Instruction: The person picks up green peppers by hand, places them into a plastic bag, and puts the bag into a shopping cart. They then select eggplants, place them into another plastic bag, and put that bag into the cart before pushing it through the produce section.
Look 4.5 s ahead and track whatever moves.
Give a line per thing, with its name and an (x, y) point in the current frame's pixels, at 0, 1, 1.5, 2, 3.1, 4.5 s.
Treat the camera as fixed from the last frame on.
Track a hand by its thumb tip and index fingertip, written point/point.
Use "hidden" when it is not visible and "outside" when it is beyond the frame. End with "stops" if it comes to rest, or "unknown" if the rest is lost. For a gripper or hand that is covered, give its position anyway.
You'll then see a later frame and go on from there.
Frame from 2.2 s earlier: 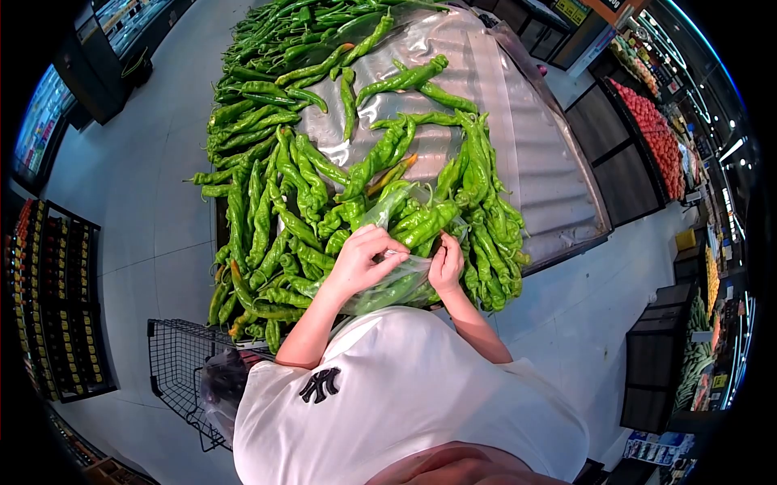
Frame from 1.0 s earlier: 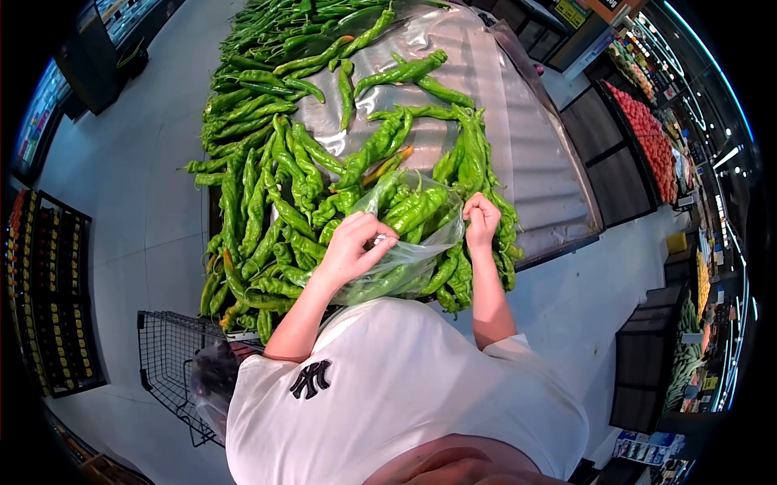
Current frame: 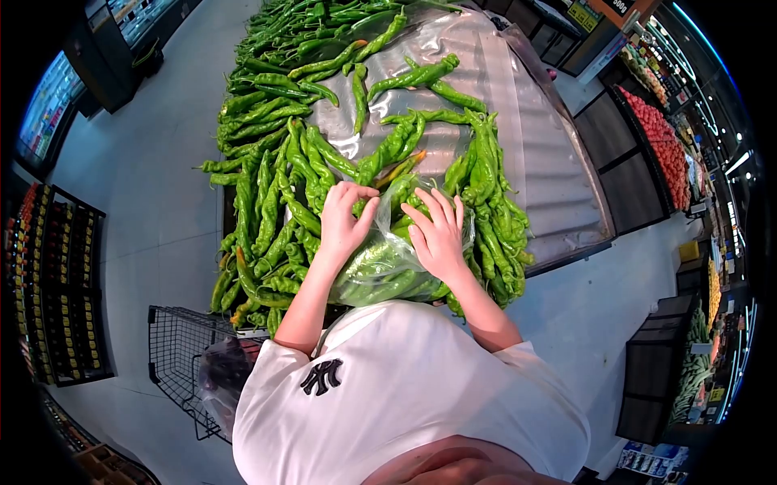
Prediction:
long green pepper: (307, 175) (307, 175) (297, 179) (272, 195) (422, 258) (419, 226)
left hand: (376, 203)/(371, 194) (325, 202)/(311, 181) (321, 201)/(309, 183) (233, 235)/(243, 216) (388, 280)/(395, 281) (368, 220)/(364, 223)

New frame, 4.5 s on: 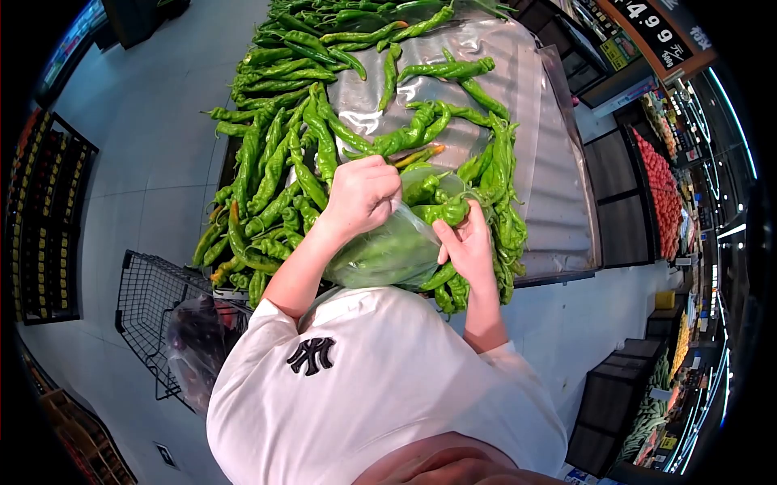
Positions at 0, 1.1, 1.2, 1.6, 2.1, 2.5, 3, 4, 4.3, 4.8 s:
clear plastic bag of green peppers: (395, 236) (414, 243) (416, 246) (415, 244) (413, 247) (410, 245) (404, 245) (399, 268) (407, 271) (417, 270)
left hand: (390, 196)/(386, 198) (412, 219)/(411, 227) (419, 218)/(421, 225) (409, 224)/(409, 232) (410, 225)/(409, 233) (409, 225)/(408, 233) (406, 224)/(406, 231) (400, 224)/(400, 226) (390, 275)/(407, 257) (367, 439)/(364, 441)
right hand: (439, 221)/(445, 206) (425, 223)/(429, 191) (427, 215)/(434, 187) (432, 213)/(433, 193) (435, 223)/(438, 197) (435, 223)/(437, 197) (435, 221)/(434, 196) (432, 230)/(445, 201) (440, 239)/(453, 207) (451, 239)/(464, 210)

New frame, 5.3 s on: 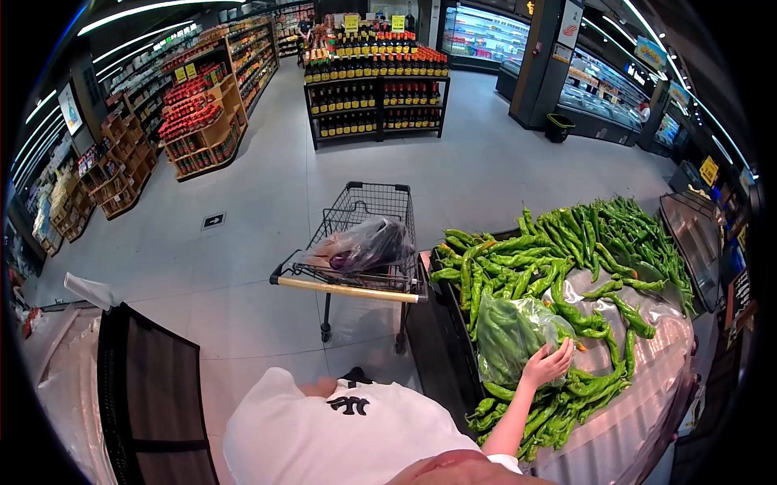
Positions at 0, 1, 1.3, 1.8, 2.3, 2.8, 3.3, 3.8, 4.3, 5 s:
clear plastic bag of green peppers: (518, 339) (515, 334) (523, 336) (521, 321) (486, 225) (409, 202) (340, 198) (359, 141) (364, 194) (355, 184)
left hand: (336, 388)/(333, 388) (311, 355)/(311, 354) (310, 359)/(309, 360) (328, 345)/(327, 347) (447, 251)/(455, 210) (368, 240)/(359, 237) (309, 168)/(294, 176) (342, 133)/(338, 135) (353, 204)/(349, 203) (355, 192)/(355, 193)
right hand: (551, 343)/(569, 338) (569, 325)/(570, 328) (581, 308)/(577, 323) (587, 283)/(579, 299) (515, 195)/(513, 217) (355, 237)/(379, 236) (381, 255)/(389, 264) (390, 268)/(395, 275) (397, 259)/(400, 265) (394, 252)/(398, 259)

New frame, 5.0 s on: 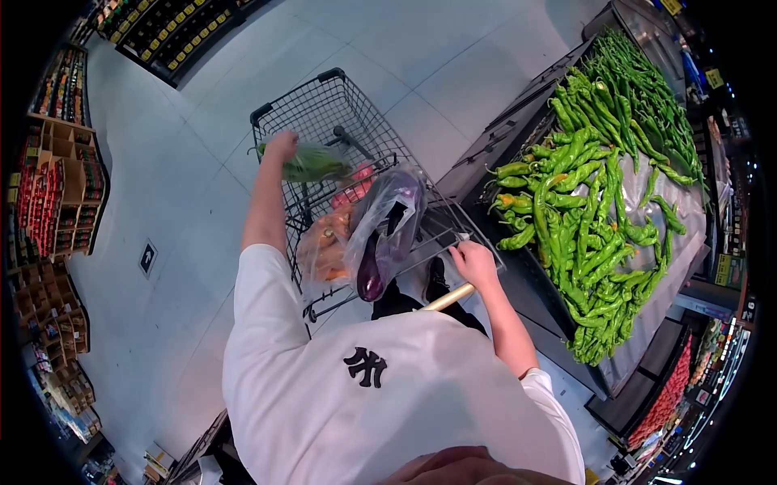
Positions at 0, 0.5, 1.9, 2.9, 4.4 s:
clear plastic bag of green peppers: (308, 162) (300, 144) (486, 75) stops
wire shopping cart: (357, 190) (358, 188) (340, 189) (335, 146) (421, 65)
left hand: (292, 145)/(292, 144) (286, 123)/(288, 123) (307, 349)/(308, 343) (233, 254)/(228, 249) (265, 91)/(269, 87)
right hand: (452, 250)/(461, 255) (450, 248)/(457, 252) (443, 272)/(448, 263) (378, 257)/(386, 252) (398, 122)/(409, 137)

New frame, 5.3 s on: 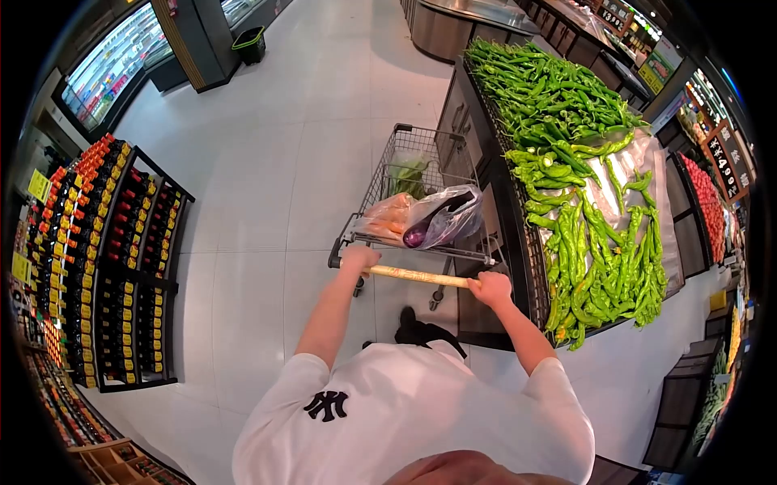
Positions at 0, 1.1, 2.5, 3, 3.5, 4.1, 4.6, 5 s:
wire shopping cart: (425, 204) (398, 117) (388, 53) (390, 42) (403, 36) (430, 33) (451, 27) (467, 25)
left hand: (379, 254)/(369, 270) (359, 142)/(347, 132) (359, 67)/(355, 68) (358, 54)/(355, 55) (368, 43)/(366, 43) (392, 32)/(391, 32) (417, 20)/(416, 21) (438, 16)/(436, 16)
right hand: (469, 281)/(483, 284) (460, 139)/(465, 142) (425, 73)/(428, 75) (419, 62)/(422, 63) (421, 57)/(424, 60) (433, 50)/(437, 53) (446, 38)/(449, 42) (459, 33)/(462, 38)

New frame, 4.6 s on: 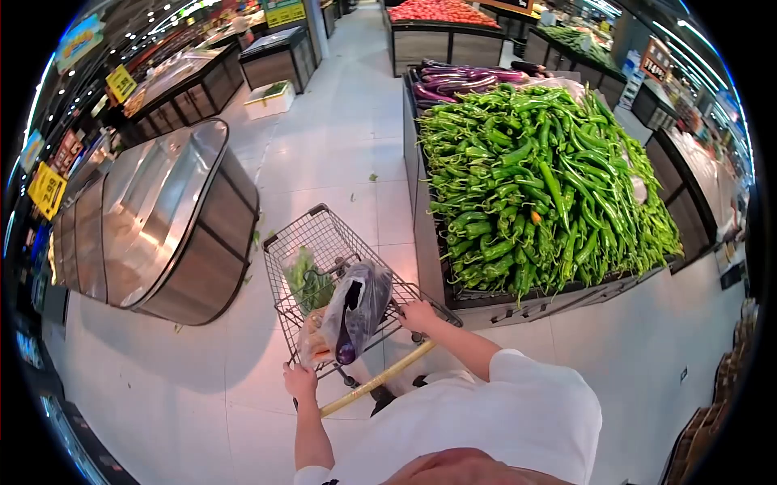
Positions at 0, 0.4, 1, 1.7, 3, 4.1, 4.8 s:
wire shopping cart: (338, 297) (317, 254) (318, 213) (330, 170) (353, 135) (356, 105) (357, 90)
clear plastic bag of eggplants: (358, 309) (358, 309) (358, 309) (358, 309) (358, 138) (364, 108) (364, 90)
left hand: (305, 369)/(300, 370) (271, 312)/(266, 313) (268, 260)/(264, 259) (281, 201)/(278, 200) (303, 161)/(301, 160) (322, 123)/(318, 124) (326, 102)/(323, 103)
right hand: (401, 319)/(406, 313) (371, 286)/(378, 281) (358, 246)/(368, 252) (355, 195)/(360, 200) (368, 133)/(365, 141) (372, 106)/(374, 114) (367, 91)/(370, 98)

